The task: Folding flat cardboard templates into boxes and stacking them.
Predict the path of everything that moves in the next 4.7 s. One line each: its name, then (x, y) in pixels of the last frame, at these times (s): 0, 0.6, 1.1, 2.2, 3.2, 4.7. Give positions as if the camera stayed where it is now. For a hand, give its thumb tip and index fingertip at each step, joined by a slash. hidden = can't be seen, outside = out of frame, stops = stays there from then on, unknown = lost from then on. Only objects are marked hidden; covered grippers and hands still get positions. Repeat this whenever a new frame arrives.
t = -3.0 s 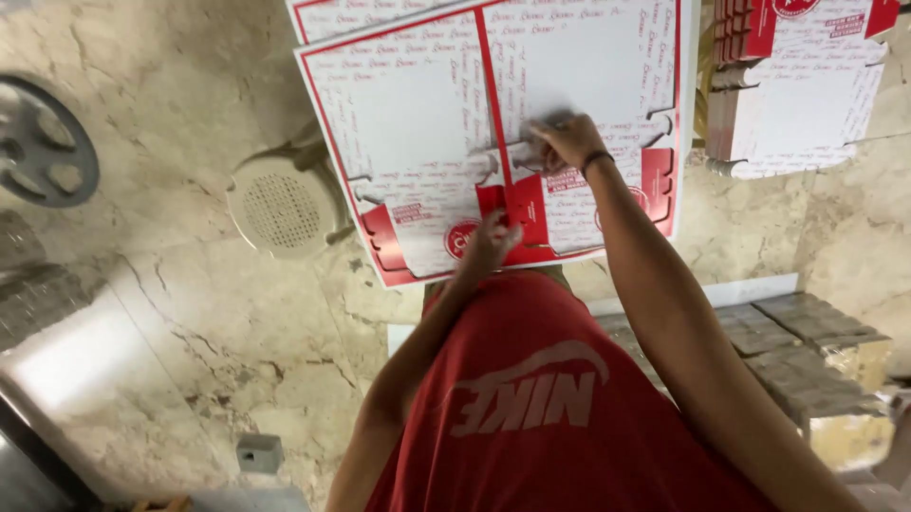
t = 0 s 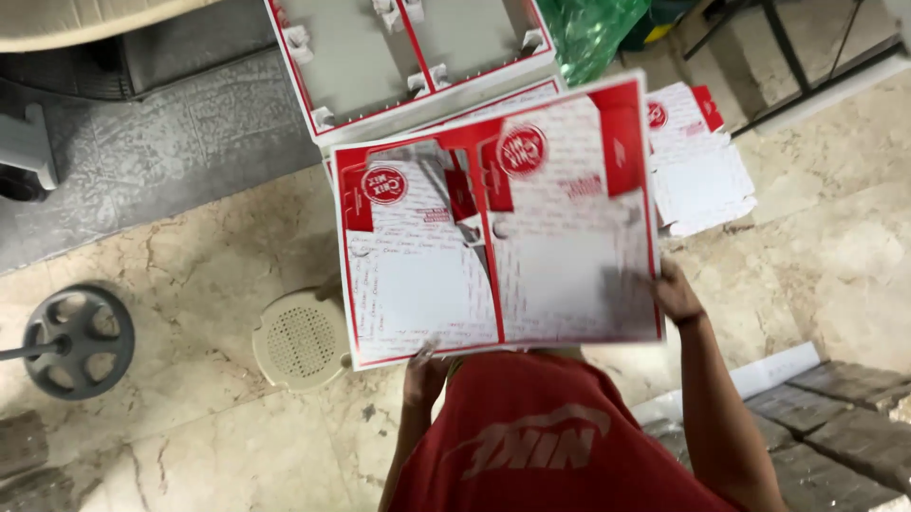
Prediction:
red and white die-cut cardboard sheet frame: (487, 228) (473, 203) (476, 197) (477, 197) (485, 192) (473, 212)
flat red and white box template: (569, 220) (545, 197) (544, 184) (549, 187) (545, 184) (530, 223)
flat red and white box template: (413, 256) (403, 237) stops
left hand: (458, 355)/(451, 359) (461, 329)/(456, 333) (614, 234)/(580, 191) (601, 252)/(585, 191) (582, 235)/(589, 187) (522, 265)/(554, 232)
right hand: (631, 276)/(626, 263) (614, 258)/(616, 256) (629, 255)/(628, 260) (630, 253)/(634, 251) (625, 248)/(652, 266) (517, 292)/(510, 309)

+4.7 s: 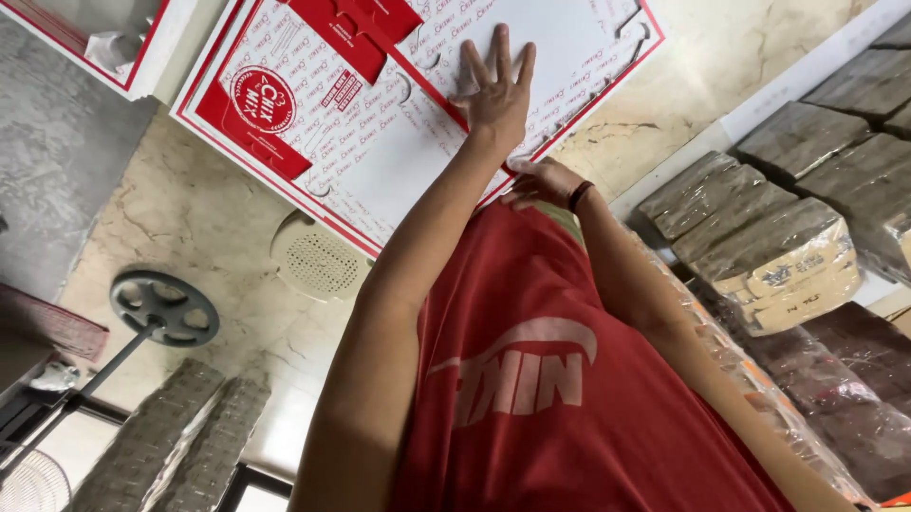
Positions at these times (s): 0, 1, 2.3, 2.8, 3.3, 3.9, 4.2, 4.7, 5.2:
red and white die-cut cardboard sheet frame: (406, 68) (408, 46) (415, 55) (414, 48) (424, 52) (396, 59) (395, 54) (387, 62) (388, 42)
flat red and white box template: (491, 43) (500, 4) outside outside outside outside outside outside outside
left hand: (503, 111)/(531, 39) (507, 100)/(536, 24) (590, 84)/(577, 17) (656, 68)/(641, 56) (610, 98)/(599, 60) (592, 59)/(551, 95) (592, 81)/(554, 114) (667, 106)/(604, 106) (711, 30)/(681, 41)
right hand: (509, 160)/(508, 177) (519, 148)/(519, 155) (666, 8)/outside outside/(661, 1) (636, 34)/(631, 43) (625, 30)/(624, 43) (641, 25)/(648, 49) outside outside

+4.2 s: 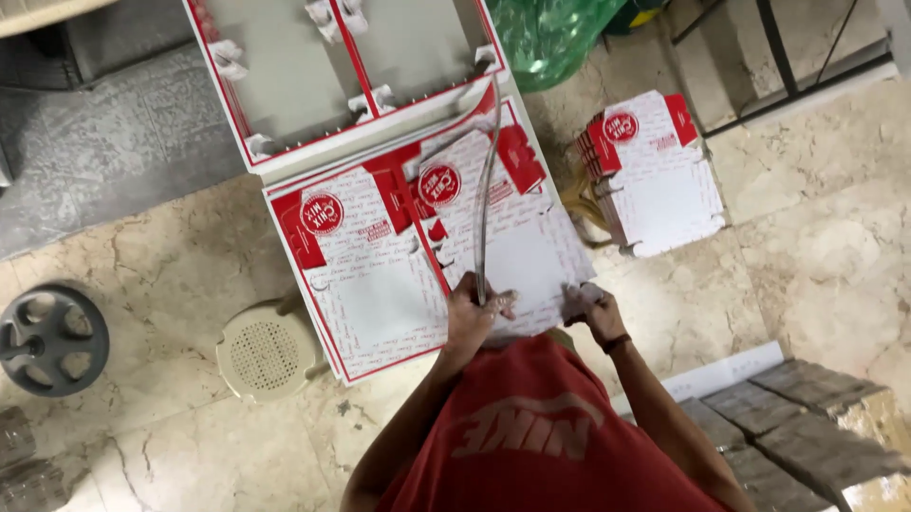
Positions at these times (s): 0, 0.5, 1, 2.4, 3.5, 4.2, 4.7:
red and white die-cut cardboard sheet frame: (421, 235) (416, 236) (418, 228) (432, 227) (426, 251) (435, 262) (431, 276)
flat red and white box template: (498, 235) (508, 234) (801, 240) (711, 126) (535, 263) stops
left hand: (523, 295)/(498, 303) (560, 326)/(527, 312) (605, 308)/(589, 307) (591, 145)/(586, 138) (431, 327)/(396, 294) (442, 330)/(412, 284) (424, 341)/(420, 287)
right hand: (568, 288)/(570, 303) (597, 279)/(596, 286) (831, 278)/(827, 291) (693, 216)/(700, 221) (474, 341)/(469, 341) (473, 327)/(471, 331) (470, 350)/(466, 353)

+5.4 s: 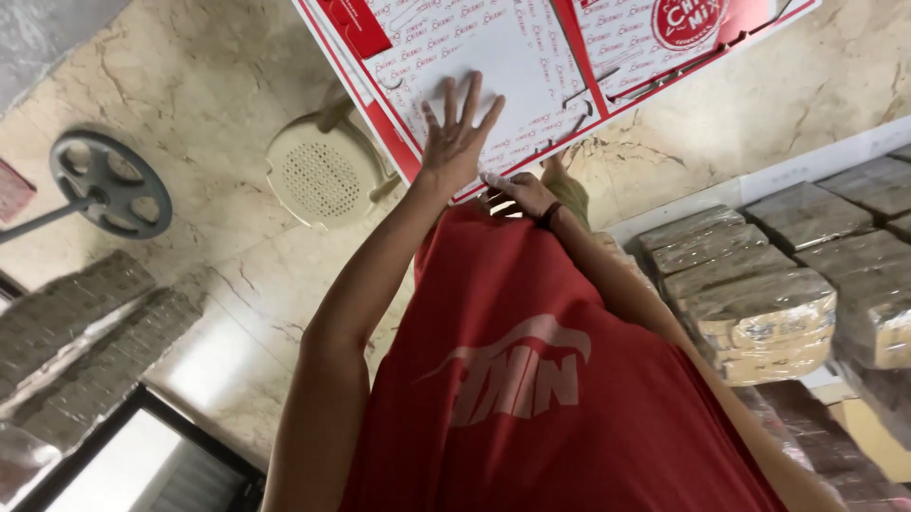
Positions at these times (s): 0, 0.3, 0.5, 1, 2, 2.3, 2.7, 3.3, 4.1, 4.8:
red and white die-cut cardboard sheet frame: (572, 28) (557, 62) (556, 72) (570, 88) outside outside outside outside outside outside
flat red and white box template: (470, 64) (460, 73) (452, 69) (467, 81) (449, 31) (447, 16) (434, 9) (448, 15) (445, 1) (457, 10)
left hand: (453, 146)/(501, 93) (430, 137)/(492, 109) (431, 139)/(491, 109) (444, 151)/(486, 102) (410, 135)/(375, 94) (423, 110)/(382, 81) (412, 113)/(373, 51) (387, 95)/(376, 33) (374, 82)/(355, 23) (376, 75)/(368, 9)
right hand: (487, 171)/(485, 195) (465, 168)/(471, 194) (462, 175)/(460, 199) (450, 189)/(448, 214) (672, 127)/(688, 128) outside outside outside outside outside

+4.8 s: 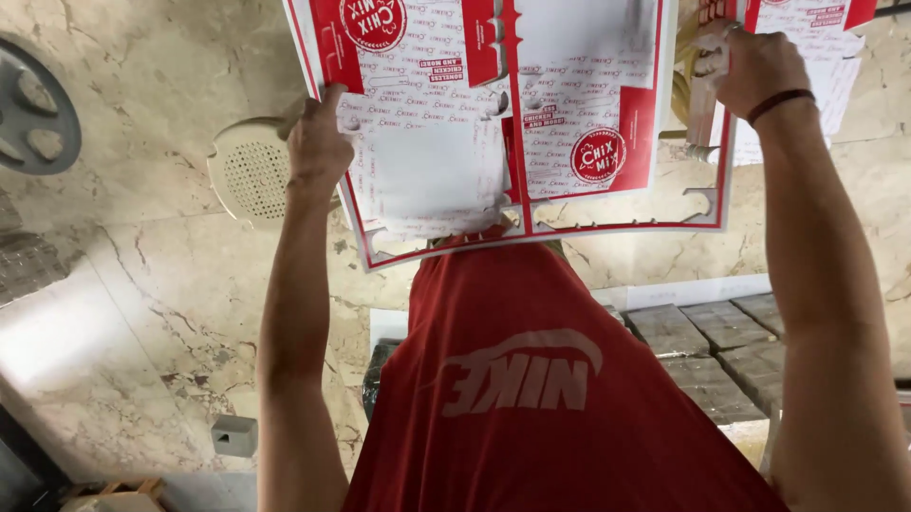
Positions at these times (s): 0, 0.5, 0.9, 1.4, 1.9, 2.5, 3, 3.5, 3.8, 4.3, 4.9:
red and white die-cut cardboard sheet frame: (512, 78) (513, 72) (528, 57) (538, 21) outside outside outside outside stops
left hand: (336, 137)/(344, 88) (330, 135)/(337, 82) (360, 141)/(370, 97) (311, 83)/(324, 18) outside outside outside outside (349, 18)/outside (382, 42)/outside (355, 45)/outside
right hand: (733, 78)/(714, 31) (732, 79)/(709, 31) (730, 88)/(712, 43) (807, 21)/outside outside outside unknown

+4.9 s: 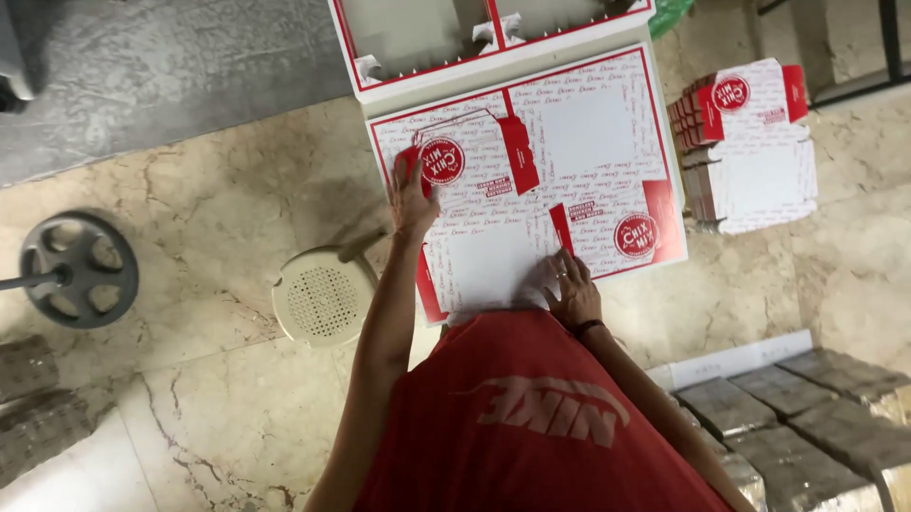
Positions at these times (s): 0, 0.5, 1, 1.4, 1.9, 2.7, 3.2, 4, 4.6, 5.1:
flat red and white box template: (481, 216) (483, 221) (480, 220) (480, 220) (493, 223) (485, 217) (534, 210) (829, 142) (762, 138) (761, 136)
left hand: (439, 185)/(420, 155) (445, 168)/(433, 128) (498, 295)/(504, 275) (528, 348)/(533, 338) (476, 167)/(475, 132) (386, 178)/(381, 161) (439, 204)/(431, 172) (809, 42)/(829, 22) (722, 90)/(695, 67) (744, 68)/(736, 39)
right hand: (544, 292)/(555, 264) (568, 332)/(575, 339) (588, 368)/(590, 374) (622, 372)/(622, 377) (537, 302)/(524, 310) (574, 276)/(570, 271) (632, 260)/(626, 254) (822, 236)/(820, 241) (763, 208)/(755, 224) (754, 213)/(756, 229)

